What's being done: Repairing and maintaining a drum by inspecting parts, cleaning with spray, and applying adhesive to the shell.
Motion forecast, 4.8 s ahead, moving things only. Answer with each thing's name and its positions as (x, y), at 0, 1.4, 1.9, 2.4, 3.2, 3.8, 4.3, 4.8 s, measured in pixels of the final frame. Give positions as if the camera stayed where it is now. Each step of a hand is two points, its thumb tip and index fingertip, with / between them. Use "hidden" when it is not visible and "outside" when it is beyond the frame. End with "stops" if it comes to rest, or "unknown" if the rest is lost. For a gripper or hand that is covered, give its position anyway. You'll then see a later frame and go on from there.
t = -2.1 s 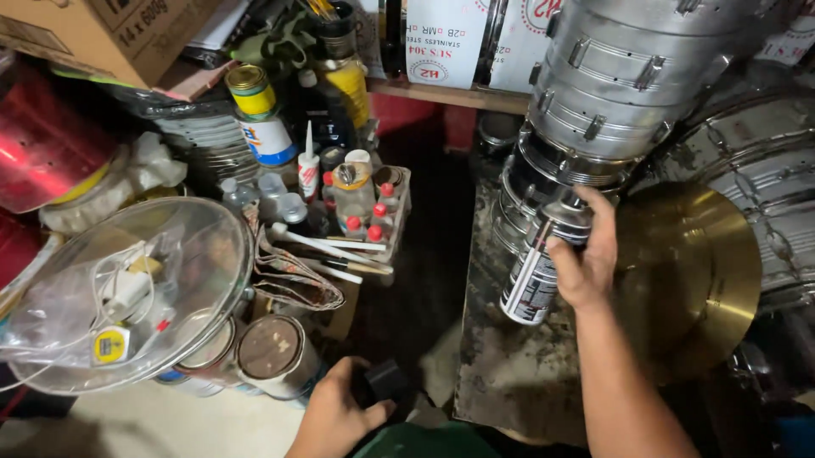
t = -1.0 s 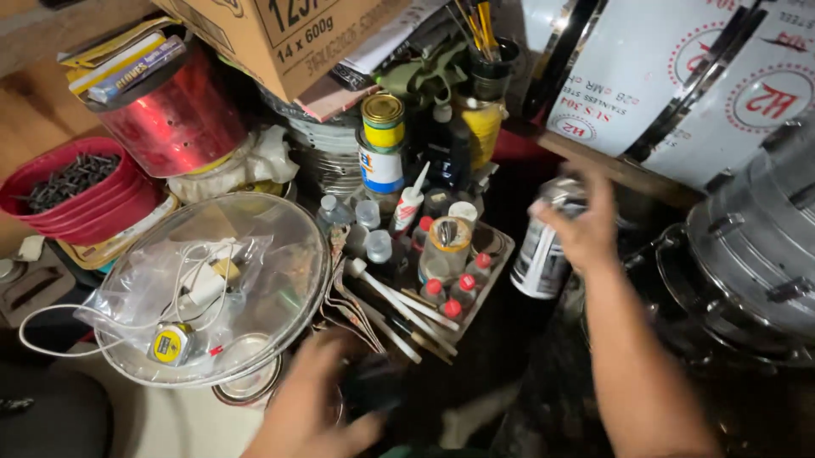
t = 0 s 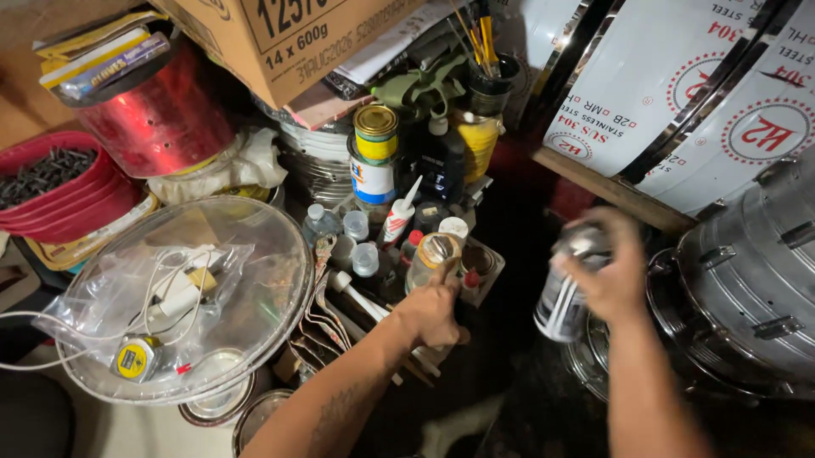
aerosol spray can: (569, 286) (553, 244) (508, 282) (490, 281) (489, 271) (512, 271) (548, 200) (513, 262)
right hand: (560, 260)/(589, 221) (570, 209)/(639, 197) (470, 260)/(481, 211) (460, 279)/(447, 231) (463, 279)/(438, 234) (482, 245)/(478, 206) (566, 174)/(593, 161) (504, 210)/(492, 178)

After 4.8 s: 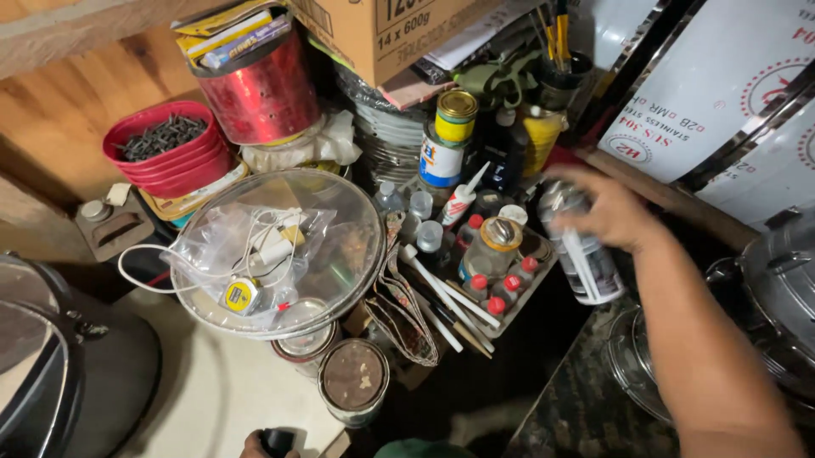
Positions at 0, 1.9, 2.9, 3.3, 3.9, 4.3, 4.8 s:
aerosol spray can: (579, 244) (548, 213) (449, 386) (445, 401) (456, 406) (452, 400) (444, 306)
black spray can cap: hidden (241, 437) (412, 382) (405, 395) (417, 400) (410, 397) (437, 294)
right hand: (576, 194)/(565, 162) (521, 200)/(543, 146) (424, 412)/(414, 311) (414, 437)/(407, 335) (440, 424)/(437, 365) (439, 410)/(429, 355) (477, 322)/(459, 263)

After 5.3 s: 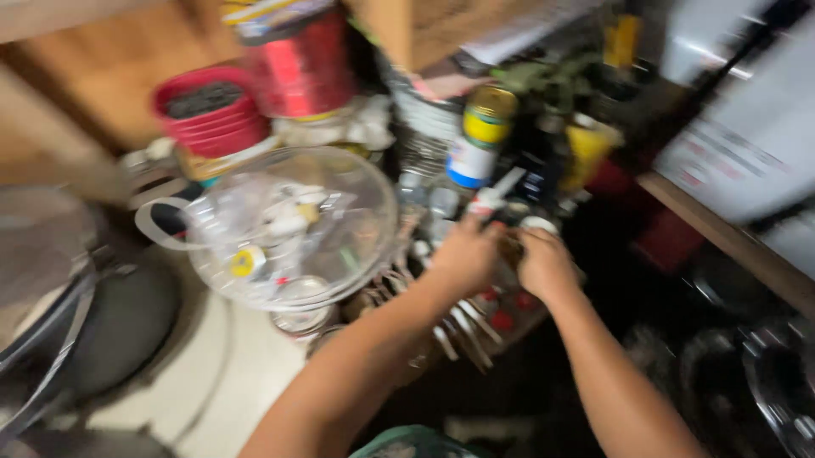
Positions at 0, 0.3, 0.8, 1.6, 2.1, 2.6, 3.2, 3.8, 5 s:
left hand: (490, 254)/(497, 239) (514, 253)/(512, 244) (501, 252)/(492, 222) outside outside outside outside outside outside
right hand: (526, 251)/(513, 234) (527, 240)/(515, 231) (538, 219)/(544, 210) (66, 435)/(43, 446) outside outside outside outside outside

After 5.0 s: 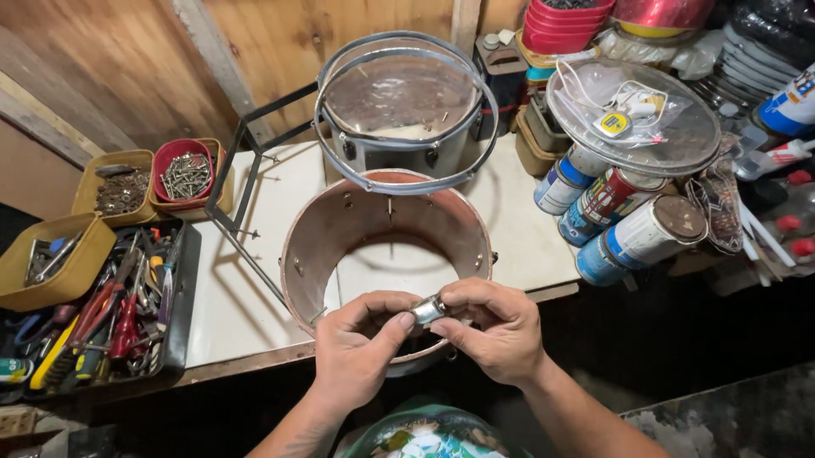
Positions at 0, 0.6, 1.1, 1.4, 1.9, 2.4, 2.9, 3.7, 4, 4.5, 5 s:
chrome drum lug: (428, 310) (383, 296) (388, 267) (406, 264) (423, 252) (433, 252) (410, 261) (290, 248) (239, 321) hidden hidden
left hand: (409, 316)/(413, 305) (365, 294)/(371, 290) (371, 266)/(377, 259) (410, 152)/(412, 152) (421, 129)/(423, 122) (395, 175)/(417, 164) (423, 302)/(427, 284) (310, 265)/(307, 237) (241, 303)/(251, 300) (325, 370)/(324, 370) (356, 396)/(351, 398)
right hand: (436, 328)/(446, 304) (383, 313)/(391, 282) (386, 279)/(397, 252) (400, 274)/(412, 247) (419, 261)/(430, 235) (431, 259)/(441, 234) (422, 257)/(418, 245) (330, 252)/(328, 264) (362, 298)/(369, 299) (361, 302)/(357, 306) (358, 328)/(350, 321)

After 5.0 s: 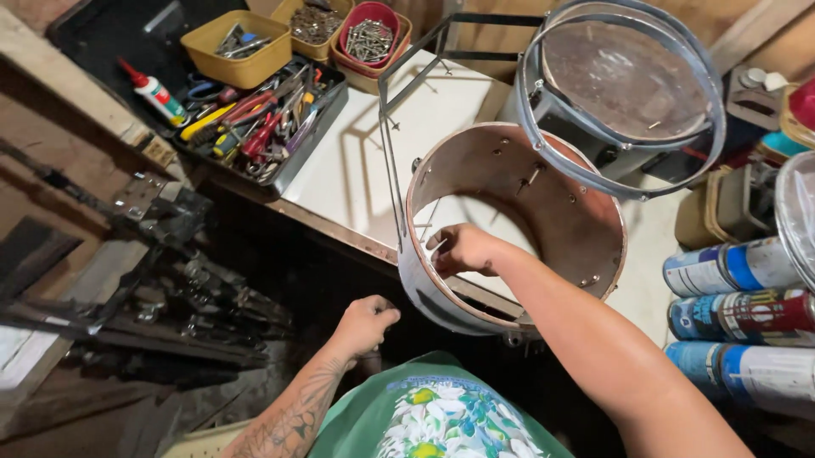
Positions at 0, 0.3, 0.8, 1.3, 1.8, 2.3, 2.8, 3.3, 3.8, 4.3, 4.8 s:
small metal screw: hidden hidden hidden hidden hidden hidden hidden hidden (483, 209) (464, 186) (471, 187)
left hand: (398, 315)/(389, 314) (398, 333)/(390, 332) (404, 329)/(395, 330) (405, 327)/(403, 334) (412, 322)/(414, 326) (410, 325)/(410, 331) (408, 319)/(406, 327) (374, 269)/(376, 274) (270, 149)/(271, 157) (177, 104)/(165, 111) (168, 91)/(144, 98)
right hand: (434, 263)/(430, 253) (424, 261)/(422, 254) (423, 267)/(416, 257) (420, 263)/(409, 265) (423, 269)/(426, 265) (428, 269)/(419, 268) (429, 265)/(414, 265) (438, 238)/(433, 239) (483, 210)/(476, 204) (470, 192)/(469, 187) (468, 194)/(471, 187)

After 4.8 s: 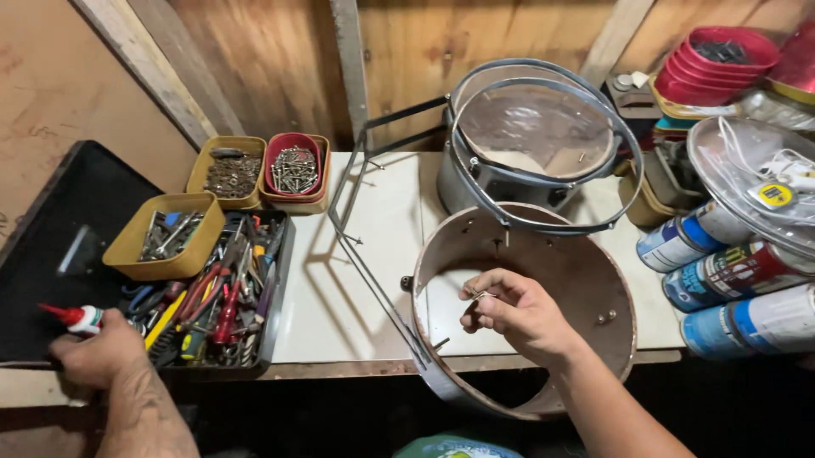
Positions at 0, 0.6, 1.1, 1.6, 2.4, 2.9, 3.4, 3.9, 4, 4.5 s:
small metal screw: (478, 296) (490, 305) (488, 314) (479, 317) (475, 314) (473, 314) (473, 315) (470, 314) (470, 314) (480, 306)
glue bottle with red nozzle: (87, 321) (372, 280) (427, 270) (419, 271) (415, 268) (411, 266) (410, 269) (404, 267) (398, 267) (262, 260)
left hand: (104, 317)/(80, 337) (367, 300)/(372, 268) (425, 295)/(453, 272) (425, 301)/(453, 274) (422, 299)/(450, 272) (417, 297)/(447, 270) (416, 297)/(448, 270) (408, 296)/(441, 268) (402, 293)/(432, 267) (285, 273)/(262, 241)
right hand: (480, 306)/(476, 295) (496, 312)/(496, 301) (494, 324)/(497, 313) (484, 322)/(485, 314) (481, 320)/(480, 311) (479, 320)/(479, 311) (478, 321)/(477, 310) (476, 320)/(476, 310) (476, 319)/(475, 309) (488, 312)/(484, 301)

